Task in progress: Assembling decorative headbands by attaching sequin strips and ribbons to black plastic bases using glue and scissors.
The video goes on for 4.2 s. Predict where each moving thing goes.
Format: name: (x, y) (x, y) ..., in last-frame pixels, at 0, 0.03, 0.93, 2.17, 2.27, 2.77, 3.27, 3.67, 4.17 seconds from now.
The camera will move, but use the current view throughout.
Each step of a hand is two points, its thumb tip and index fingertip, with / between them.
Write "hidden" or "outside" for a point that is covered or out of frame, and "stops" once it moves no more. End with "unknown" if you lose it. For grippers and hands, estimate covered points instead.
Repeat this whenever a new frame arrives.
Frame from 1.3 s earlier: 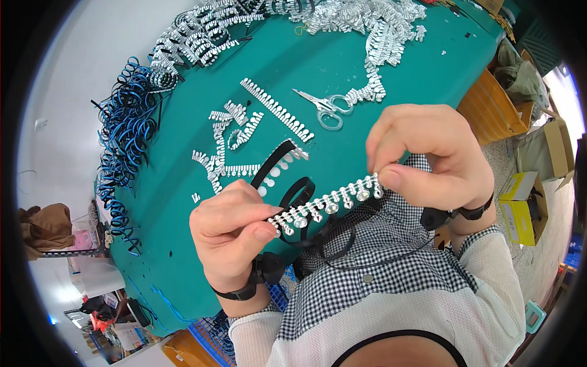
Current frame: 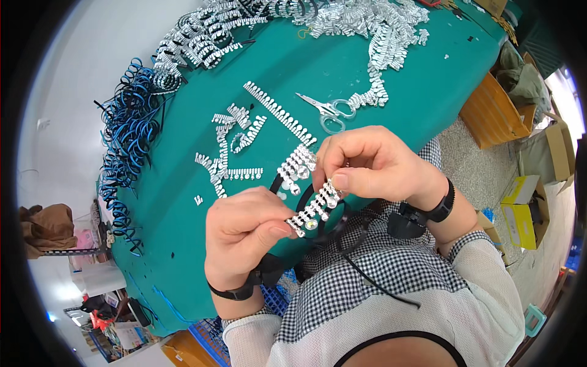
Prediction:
black spiral headband with silver sequin strip: (310, 206) (310, 207) (299, 189) (303, 172) (298, 160) (301, 175) (287, 175) (280, 178) (291, 178)
left hand: (293, 235)/(292, 219) (292, 235)/(293, 219) (295, 213)/(289, 203) (294, 185)/(292, 163) (299, 180)/(297, 165) (304, 200)/(295, 183) (292, 194)/(279, 181) (285, 196)/(273, 184) (292, 200)/(281, 184)
right hand: (335, 181)/(334, 185) (336, 183)/(336, 186) (350, 208)/(354, 193) (311, 168)/(312, 158) (311, 165)/(311, 154) (340, 184)/(334, 168) (342, 198)/(336, 181) (312, 224)/(314, 188) (327, 186)/(324, 176)

